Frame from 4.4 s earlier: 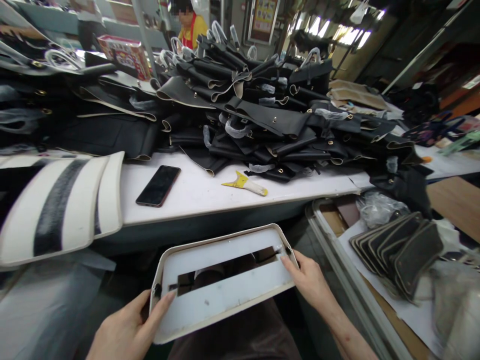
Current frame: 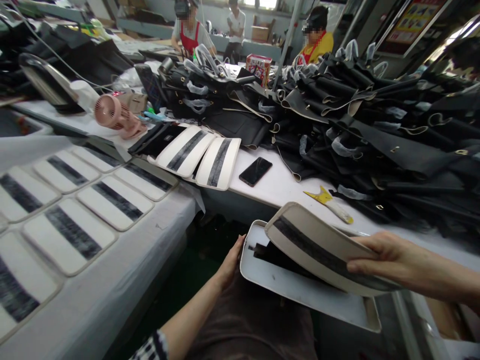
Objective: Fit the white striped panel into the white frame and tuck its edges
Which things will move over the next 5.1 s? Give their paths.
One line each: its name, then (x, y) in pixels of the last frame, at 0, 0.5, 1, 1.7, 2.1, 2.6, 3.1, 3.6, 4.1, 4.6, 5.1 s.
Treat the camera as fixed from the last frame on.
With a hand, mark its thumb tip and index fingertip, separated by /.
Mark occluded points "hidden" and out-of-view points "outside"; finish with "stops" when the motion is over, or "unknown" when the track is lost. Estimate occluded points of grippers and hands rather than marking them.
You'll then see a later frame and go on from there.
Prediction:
white rounded frame: (304, 280) (309, 280) (309, 280) (309, 278) (316, 277) (317, 279) (318, 280) (320, 279) (321, 277) (312, 271) (313, 277)
white panel with black stripe: (326, 254) (304, 267) (307, 269) (317, 260) (327, 265) (335, 266) (337, 267) (337, 267) (336, 259) (321, 250) (320, 268)
left hand: (243, 235)/(256, 237) (243, 235)/(254, 235) (243, 232)/(255, 230) (247, 230)/(260, 231) (253, 243)/(253, 238) (247, 243)/(244, 257) (254, 249)/(254, 246) (256, 239)/(249, 245) (262, 243)/(251, 240) (258, 240)/(245, 241) (251, 244)/(244, 242)
right hand: (348, 271)/(346, 272) (306, 262)/(302, 260) (296, 256)/(282, 231) (270, 272)/(261, 246) (270, 272)/(263, 246) (271, 272)/(264, 248) (271, 274)/(265, 248) (271, 275)/(264, 249) (271, 275)/(265, 246) (271, 274)/(266, 242) (269, 281)/(265, 245)

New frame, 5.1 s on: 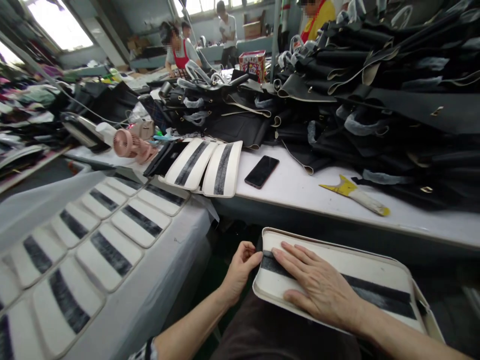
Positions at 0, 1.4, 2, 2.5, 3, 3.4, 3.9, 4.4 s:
white rounded frame: (339, 290) (329, 281) (335, 279) (328, 280) (321, 273) (320, 278) (319, 274) (319, 279)
white panel with black stripe: (337, 285) (328, 278) (334, 277) (330, 278) (322, 271) (319, 275) (319, 274) (319, 278)
left hand: (260, 254)/(254, 252) (392, 344)/(390, 307) (435, 356)/(424, 314) (440, 359)/(424, 307) (434, 340)/(418, 301) (410, 285)/(416, 292) (411, 274)/(420, 287) (415, 285)/(415, 287)

